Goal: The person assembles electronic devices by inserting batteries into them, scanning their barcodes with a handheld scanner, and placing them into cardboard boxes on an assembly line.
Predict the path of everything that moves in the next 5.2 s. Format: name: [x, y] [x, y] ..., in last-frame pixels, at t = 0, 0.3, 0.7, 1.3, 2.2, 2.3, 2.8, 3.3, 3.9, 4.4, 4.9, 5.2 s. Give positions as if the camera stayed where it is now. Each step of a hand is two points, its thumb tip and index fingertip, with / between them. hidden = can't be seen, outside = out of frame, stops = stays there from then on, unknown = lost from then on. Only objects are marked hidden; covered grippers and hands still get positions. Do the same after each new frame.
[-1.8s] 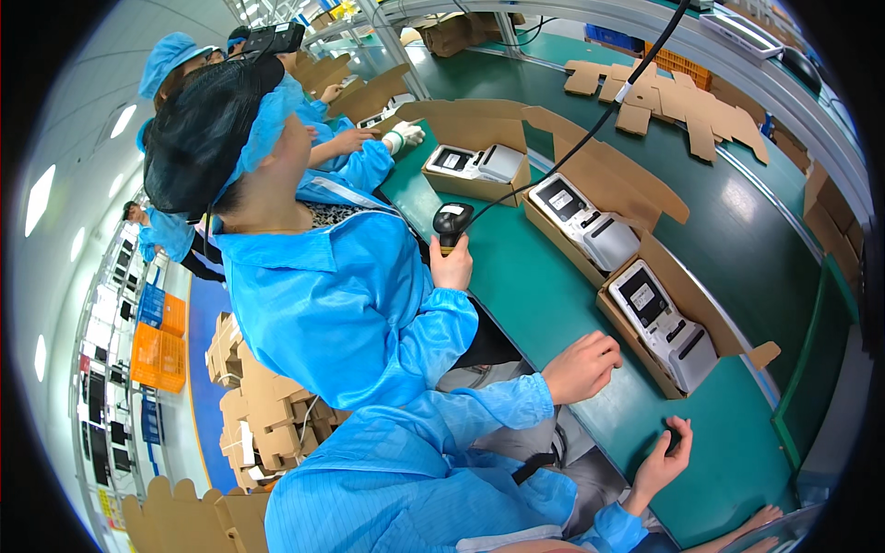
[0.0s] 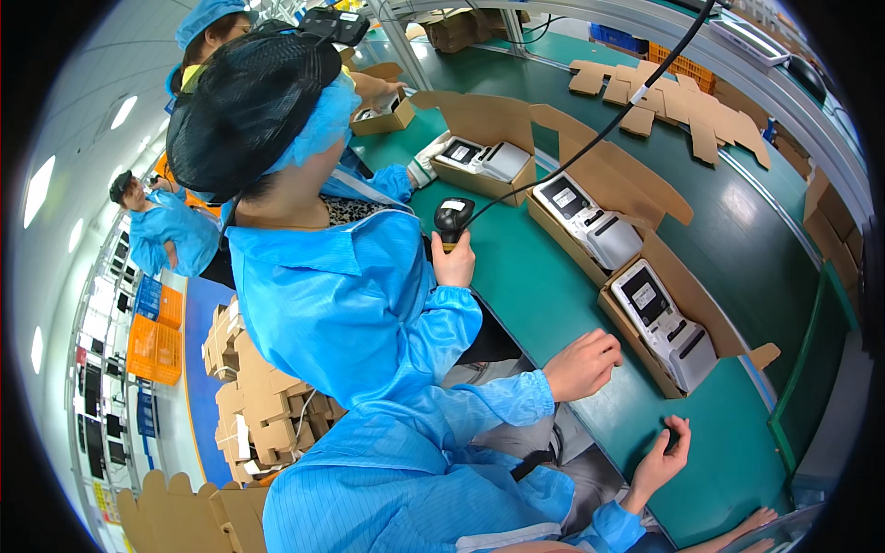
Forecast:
white handheld payment terminal: [664, 325] [664, 325] [664, 325] [664, 325] [664, 325] [664, 325] [664, 325] [664, 325] [664, 325] [670, 336] [687, 299] [631, 240]

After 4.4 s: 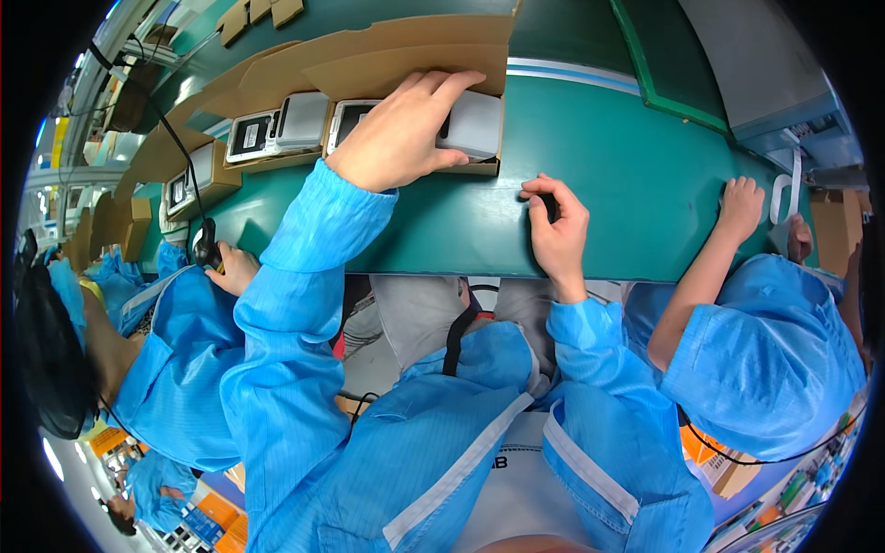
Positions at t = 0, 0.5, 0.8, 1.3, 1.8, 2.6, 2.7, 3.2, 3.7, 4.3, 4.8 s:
white handheld payment terminal: [440, 127] [396, 89] [286, 114] [299, 173] [303, 171] [393, 126] [403, 128] [400, 119] stops
left hand: [458, 149]/[476, 80] [396, 136]/[366, 59] [189, 148]/[217, 67] [196, 154]/[258, 73] [195, 185]/[254, 105] [438, 157]/[447, 113] [446, 156]/[455, 109] [415, 163]/[418, 142] [381, 189]/[378, 180] stops
right hand: [536, 198]/[528, 188] [534, 195]/[528, 188] [535, 199]/[528, 191] [535, 195]/[530, 190] [536, 195]/[529, 189] [533, 197]/[525, 189] [533, 198]/[526, 190] [529, 192]/[523, 188] [513, 162]/[511, 163] [540, 121]/[542, 120] [542, 115]/[538, 107]

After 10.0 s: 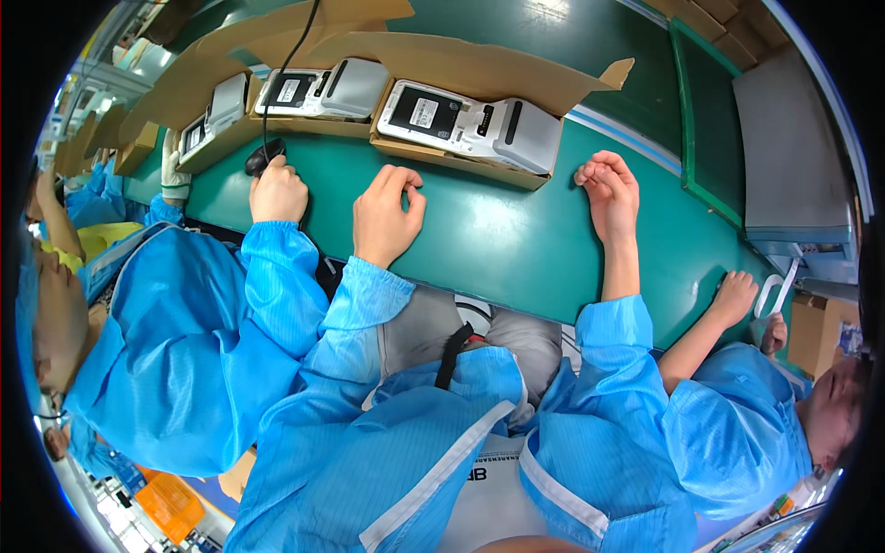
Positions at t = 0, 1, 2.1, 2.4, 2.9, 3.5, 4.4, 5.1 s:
left hand: [412, 190]/[415, 184] [415, 180]/[416, 176] [393, 176]/[385, 181] [391, 186]/[380, 195] [420, 195]/[410, 199] [417, 190]/[406, 194] [414, 194]/[405, 199] [423, 186]/[413, 192]
right hand: [598, 167]/[594, 158] [591, 156]/[591, 147] [577, 146]/[575, 136] [566, 149]/[567, 139] [597, 144]/[589, 131] stops

